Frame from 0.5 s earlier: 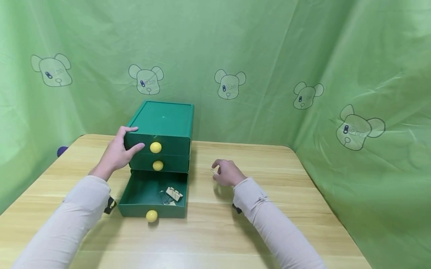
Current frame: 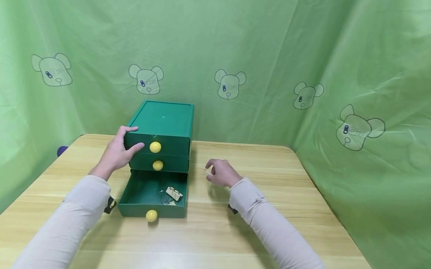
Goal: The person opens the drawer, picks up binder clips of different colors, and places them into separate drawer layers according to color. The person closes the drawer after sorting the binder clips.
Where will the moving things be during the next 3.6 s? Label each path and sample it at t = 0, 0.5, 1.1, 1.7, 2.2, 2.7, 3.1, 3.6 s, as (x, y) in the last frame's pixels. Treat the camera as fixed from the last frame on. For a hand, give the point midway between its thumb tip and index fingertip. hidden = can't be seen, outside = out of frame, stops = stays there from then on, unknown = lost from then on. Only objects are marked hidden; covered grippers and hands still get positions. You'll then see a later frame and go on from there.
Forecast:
small gold binder clip: (209, 170) (201, 171) (191, 176) (184, 176) (178, 183) (178, 183) (178, 183) hidden
right hand: (217, 173) (210, 174) (200, 176) (194, 176) (199, 173) (202, 183) (198, 189) unknown

